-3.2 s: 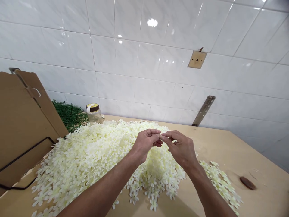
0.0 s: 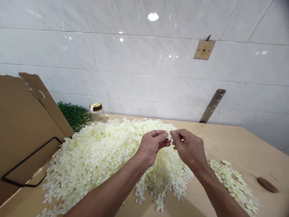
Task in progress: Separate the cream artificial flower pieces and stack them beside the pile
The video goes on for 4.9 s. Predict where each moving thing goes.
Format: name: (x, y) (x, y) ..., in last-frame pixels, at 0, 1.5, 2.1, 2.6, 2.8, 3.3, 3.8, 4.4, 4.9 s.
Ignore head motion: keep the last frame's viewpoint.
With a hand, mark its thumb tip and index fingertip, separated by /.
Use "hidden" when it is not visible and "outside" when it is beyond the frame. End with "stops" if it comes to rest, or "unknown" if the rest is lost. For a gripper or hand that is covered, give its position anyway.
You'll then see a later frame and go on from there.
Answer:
small stack of cream flower pieces: (168, 134) (167, 134) (160, 131) (158, 130) (164, 131) (166, 134) (169, 136) (167, 134) (159, 128)
left hand: (170, 134)/(167, 134) (168, 134)/(167, 132) (161, 133)/(160, 129) (159, 130)/(158, 127) (165, 134)/(163, 130) (169, 137)/(167, 133) (170, 138)/(169, 134) (168, 135)/(167, 131) (160, 129)/(159, 126)
right hand: (171, 132)/(171, 137) (172, 134)/(169, 137) (174, 129)/(172, 135) (168, 134)/(167, 133) (171, 133)/(168, 132) (170, 134)/(168, 137) (173, 132)/(172, 137) (177, 127)/(175, 134) (167, 135)/(166, 136)

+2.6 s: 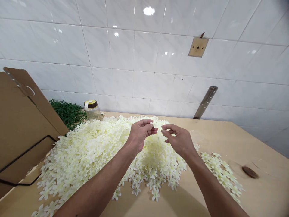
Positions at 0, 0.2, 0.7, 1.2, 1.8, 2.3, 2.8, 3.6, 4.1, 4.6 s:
small stack of cream flower pieces: (154, 125) (159, 127) (161, 129) (163, 131) (162, 129) (154, 124) stops
left hand: (154, 125)/(153, 123) (159, 129)/(158, 126) (163, 132)/(162, 129) (164, 133)/(164, 129) (163, 131)/(161, 127) (155, 125)/(154, 121) (156, 124)/(154, 121) stops
right hand: (163, 130)/(162, 129) (165, 128)/(163, 127) (164, 129)/(163, 132) (167, 128)/(166, 132) (171, 122)/(169, 130) (162, 131)/(160, 131) (195, 133)/(197, 137) (189, 141)/(194, 144) unknown

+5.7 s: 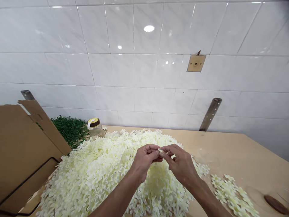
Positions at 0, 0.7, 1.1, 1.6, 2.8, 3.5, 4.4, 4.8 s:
small stack of cream flower pieces: (160, 151) (154, 169) (155, 167) (160, 148) (160, 149) (158, 149) (154, 146) (158, 150)
left hand: (162, 152)/(160, 150) (153, 168)/(153, 168) (155, 167)/(156, 170) (160, 146)/(161, 150) (161, 148)/(161, 151) (157, 147)/(158, 151) (154, 144)/(154, 149) (159, 147)/(159, 155)
right hand: (163, 153)/(160, 152) (156, 170)/(154, 171) (155, 168)/(154, 165) (162, 148)/(161, 149) (163, 148)/(162, 146) (161, 151)/(164, 156) (163, 150)/(166, 160) (164, 148)/(166, 160)

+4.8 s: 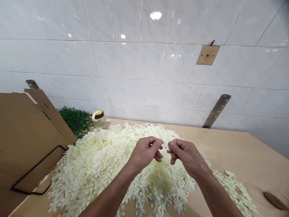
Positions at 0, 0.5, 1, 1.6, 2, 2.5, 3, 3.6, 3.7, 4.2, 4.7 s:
right hand: (169, 142)/(170, 153) (167, 142)/(168, 152) (166, 146)/(164, 143) (170, 143)/(167, 146) (170, 142)/(169, 147) (169, 142)/(168, 143) (168, 142)/(167, 143) (170, 140)/(169, 147) (170, 139)/(169, 147) (169, 141)/(168, 145) (176, 137)/(174, 145)

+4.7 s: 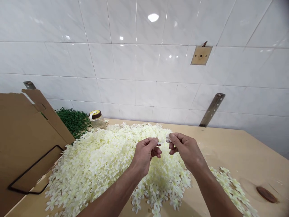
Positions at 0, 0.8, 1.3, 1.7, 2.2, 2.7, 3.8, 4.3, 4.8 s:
small stack of cream flower pieces: (159, 142) (155, 138) (160, 142) (162, 143) (154, 138) (158, 141) (162, 143) stops
left hand: (160, 139)/(159, 144) (155, 136)/(155, 141) (161, 140)/(161, 147) (161, 140)/(161, 147) (155, 136)/(155, 142) (159, 139)/(159, 145) (163, 141)/(163, 145) (163, 143)/(164, 148) (161, 141)/(162, 148)
right hand: (170, 134)/(169, 142) (169, 138)/(168, 138) (163, 143)/(162, 144) (166, 140)/(165, 145) (172, 136)/(172, 144) (162, 143)/(161, 141) (165, 140)/(163, 143) (163, 144)/(165, 145) (162, 141)/(163, 139)

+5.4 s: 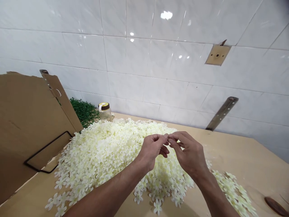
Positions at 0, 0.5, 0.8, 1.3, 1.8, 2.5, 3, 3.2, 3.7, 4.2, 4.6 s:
small stack of cream flower pieces: (168, 138) (169, 137) (169, 139) (171, 139) (170, 136) (170, 136) (162, 130) (158, 127) (161, 129) (169, 139) (169, 141)
cream flower piece: hidden hidden hidden hidden (174, 141) (172, 145) (171, 146) (170, 146) hidden hidden hidden
left hand: (170, 134)/(170, 143) (168, 136)/(167, 142) (169, 136)/(167, 142) (172, 139)/(167, 146) (170, 136)/(168, 142) (172, 134)/(170, 143) (164, 129)/(161, 138) (160, 125)/(157, 134) (162, 127)/(160, 135) (169, 135)/(168, 141) (172, 136)/(169, 143)
right hand: (172, 139)/(168, 139) (173, 138)/(170, 141) (172, 139)/(172, 147) (173, 141)/(171, 139) (175, 142)/(175, 146) (173, 140)/(175, 151) (173, 145)/(176, 154) (174, 144)/(175, 153) (169, 140)/(165, 145) (170, 140)/(168, 145) (171, 140)/(173, 150)

